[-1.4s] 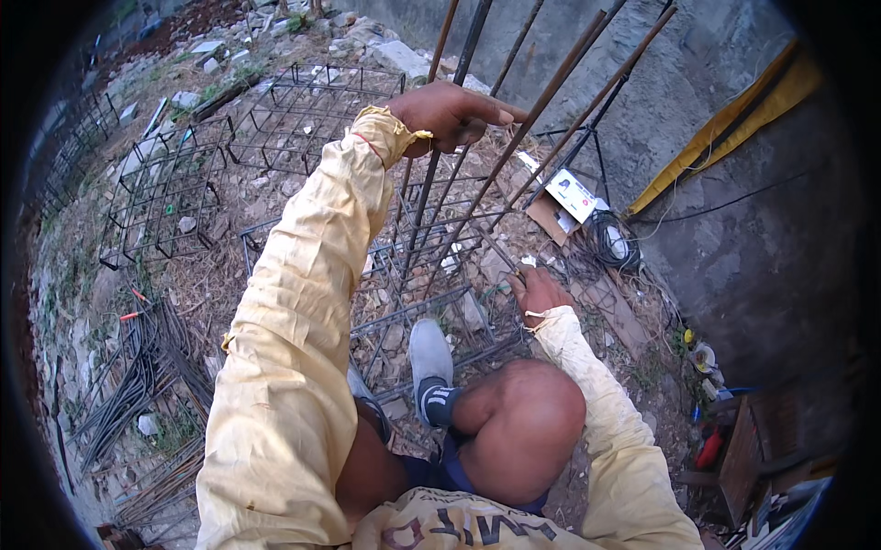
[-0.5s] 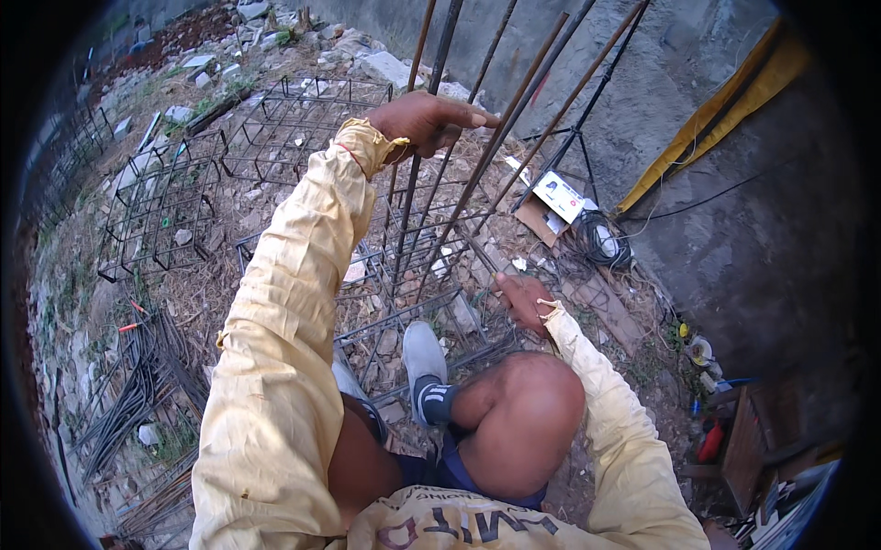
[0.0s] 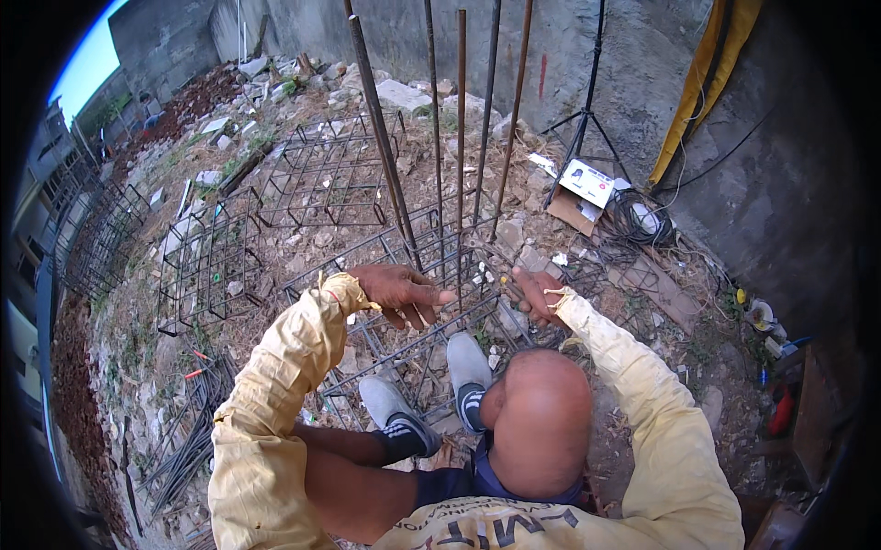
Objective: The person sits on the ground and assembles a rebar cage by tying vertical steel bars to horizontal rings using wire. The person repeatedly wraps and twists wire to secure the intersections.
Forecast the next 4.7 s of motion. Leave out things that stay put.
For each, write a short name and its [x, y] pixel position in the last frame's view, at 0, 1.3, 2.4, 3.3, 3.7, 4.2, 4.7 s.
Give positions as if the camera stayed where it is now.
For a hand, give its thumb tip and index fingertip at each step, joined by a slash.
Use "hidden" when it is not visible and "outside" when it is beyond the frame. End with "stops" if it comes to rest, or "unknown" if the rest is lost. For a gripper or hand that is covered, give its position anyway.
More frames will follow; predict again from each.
metal tie-wire pincers: [504, 272] [504, 289] [519, 325] [601, 156] [558, 164] [542, 210] [548, 248]
thin piece of tie wire: hidden hidden hidden [495, 70] [462, 145] [434, 213] [461, 281]
left hand: [451, 296]/[435, 311] [488, 247]/[494, 258] [474, 302]/[472, 309] [515, 113]/[521, 112] [412, 224]/[421, 198] [414, 207]/[416, 231] [438, 273]/[437, 276]
right hand: [518, 266]/[518, 300] [489, 310]/[495, 312] [527, 349]/[526, 322] [553, 193]/[550, 191] [532, 214]/[534, 213] [528, 243]/[532, 236] [541, 263]/[543, 248]

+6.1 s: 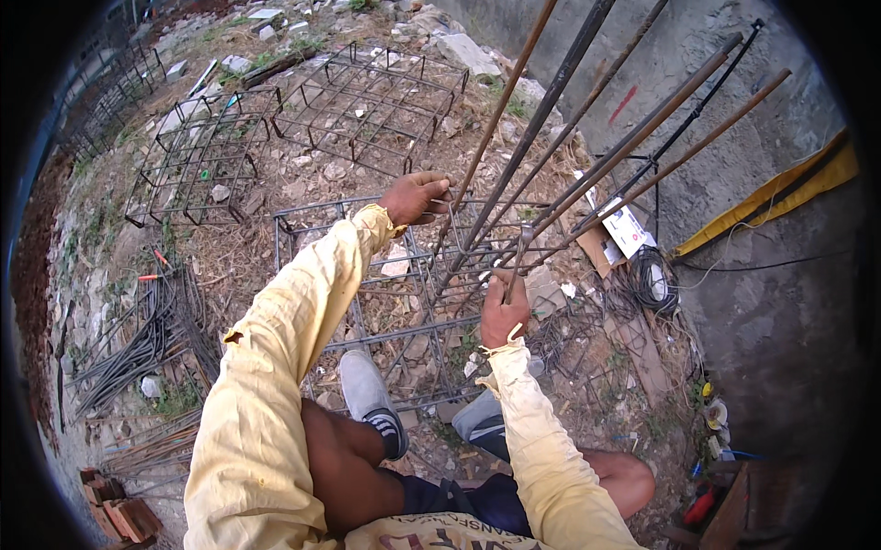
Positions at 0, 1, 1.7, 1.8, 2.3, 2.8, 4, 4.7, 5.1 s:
metal tie-wire pincers: [516, 261] [485, 247] [480, 249] [479, 250] [480, 249] [475, 240] [476, 242] [483, 243] [485, 246]
thin piece of tie wire: [453, 206] [481, 201] [453, 253] [456, 254] [441, 256] [438, 249] stops
left hand: [447, 182]/[453, 184] [486, 201]/[474, 175] [453, 224]/[455, 231] [450, 222]/[456, 226] [420, 219]/[424, 221] [417, 222]/[419, 222] [442, 202]/[434, 191] [442, 200]/[448, 201] [431, 202]/[446, 206]
right hand: [496, 281]/[499, 273] [465, 260]/[463, 255] [471, 262]/[470, 252] [472, 261]/[470, 251] [468, 262]/[467, 250] [470, 249]/[468, 259] [459, 255]/[455, 255] [465, 260]/[462, 260] [464, 267]/[458, 262]

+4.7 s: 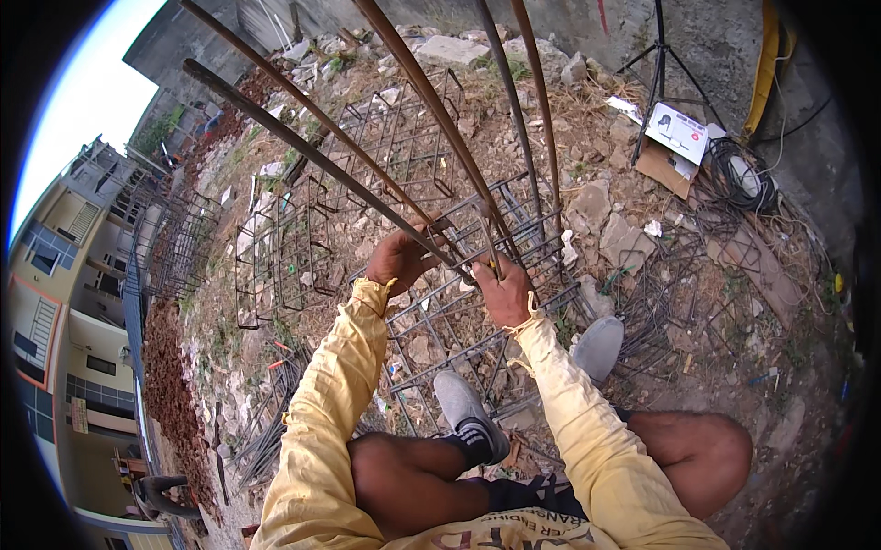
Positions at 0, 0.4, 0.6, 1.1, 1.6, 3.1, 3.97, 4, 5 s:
metal tie-wire pincers: [490, 241] [490, 245] [510, 257] [514, 274] [486, 275] [480, 277] [490, 270] [489, 270] [490, 281]
right hand: [476, 266]/[479, 265] [474, 275]/[473, 270] [506, 278]/[509, 262] [514, 291]/[519, 289] [494, 289]/[482, 264] [489, 275]/[484, 258] [493, 271]/[490, 251] [492, 274]/[490, 251] [501, 296]/[513, 253]

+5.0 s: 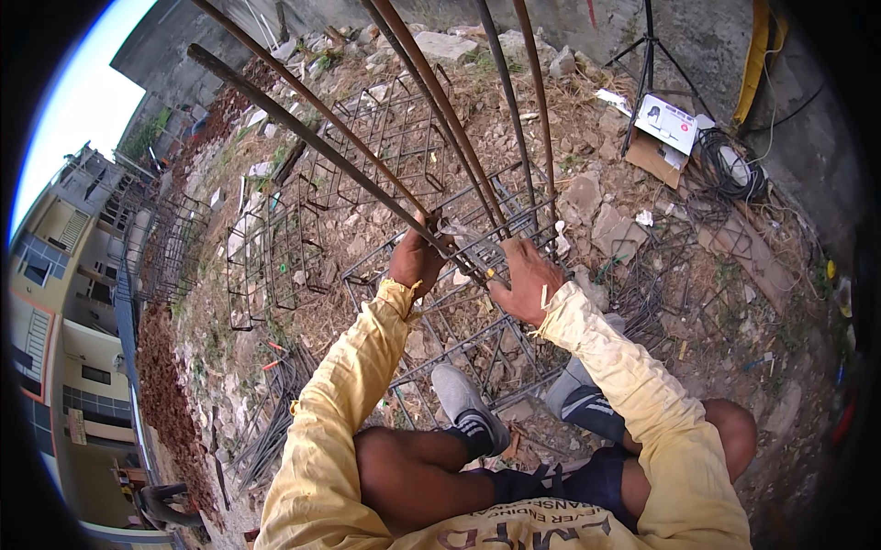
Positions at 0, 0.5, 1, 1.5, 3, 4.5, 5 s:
left hand: [417, 214]/[441, 215] [422, 212]/[437, 216] [420, 212]/[436, 216] [419, 216]/[436, 214] [420, 213]/[435, 215] [434, 236]/[427, 212] [414, 219]/[430, 218]
right hand: [499, 285]/[510, 242] [507, 258]/[522, 272] [502, 275]/[520, 258] [499, 301]/[509, 281] [502, 281]/[517, 257] [512, 260]/[500, 295] [499, 289]/[505, 287]

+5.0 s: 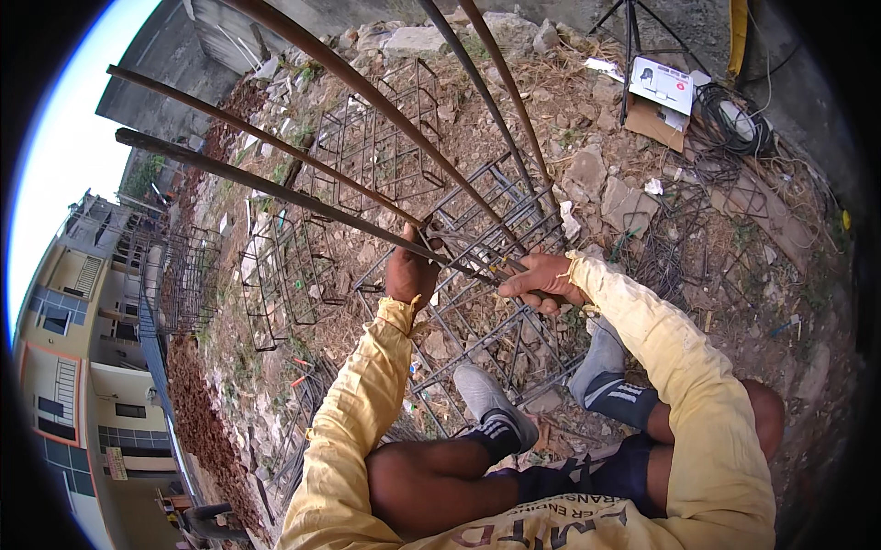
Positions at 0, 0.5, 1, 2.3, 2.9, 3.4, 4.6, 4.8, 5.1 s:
metal tie-wire pincers: [501, 269] [504, 273] [494, 259] [530, 241] [526, 250] [535, 249] [531, 242] [539, 240] [534, 249]
left hand: [408, 226]/[425, 222] [411, 225]/[422, 223] [412, 226]/[422, 226] [431, 213]/[441, 200] [431, 209]/[441, 197] [429, 211]/[442, 197] [424, 214]/[439, 200] stops
right hand: [502, 288]/[511, 284] [511, 258]/[508, 274] [501, 283]/[524, 279] [522, 241]/[539, 243] [520, 259]/[533, 259] [536, 265]/[538, 226] [524, 255]/[537, 240] [531, 269]/[540, 242] [531, 274]/[543, 260]

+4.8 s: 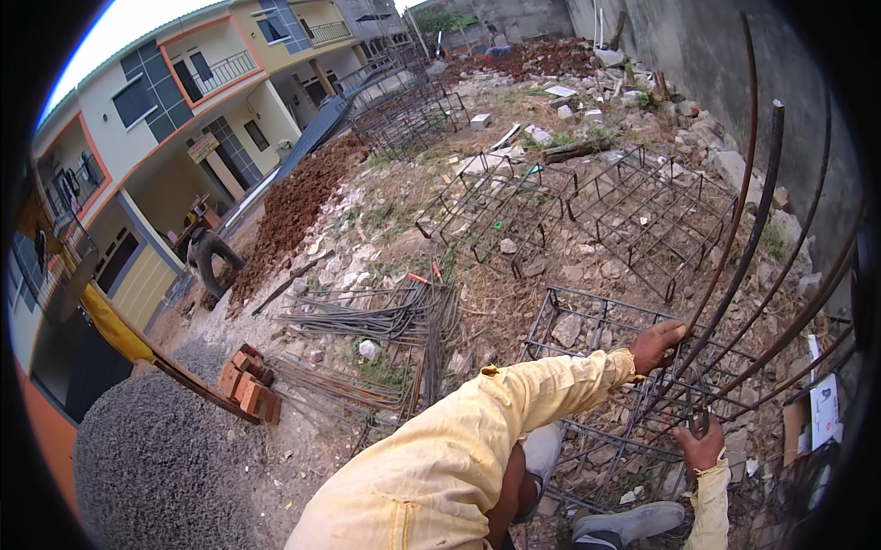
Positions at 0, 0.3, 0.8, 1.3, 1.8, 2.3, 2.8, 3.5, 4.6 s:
metal tie-wire pincers: [698, 422] [692, 424] [691, 423] [693, 435] [700, 447] [736, 440] [770, 422] [785, 458] [791, 432]
left hand: [682, 329]/[691, 328] [680, 330]/[687, 328] [679, 330]/[688, 330] [683, 329]/[690, 328] [668, 353]/[666, 366] [738, 392]/[710, 422] [735, 408]/[720, 421] [754, 372]/[753, 422] [795, 393]/[805, 348]
right hand: [675, 432]/[695, 422] [675, 436]/[686, 435] [682, 427]/[698, 416] [713, 412]/[682, 431] [701, 452]/[694, 449] [734, 442]/[727, 450] [770, 435]/[766, 453] [810, 440]/[815, 427] [773, 432]/[777, 422]

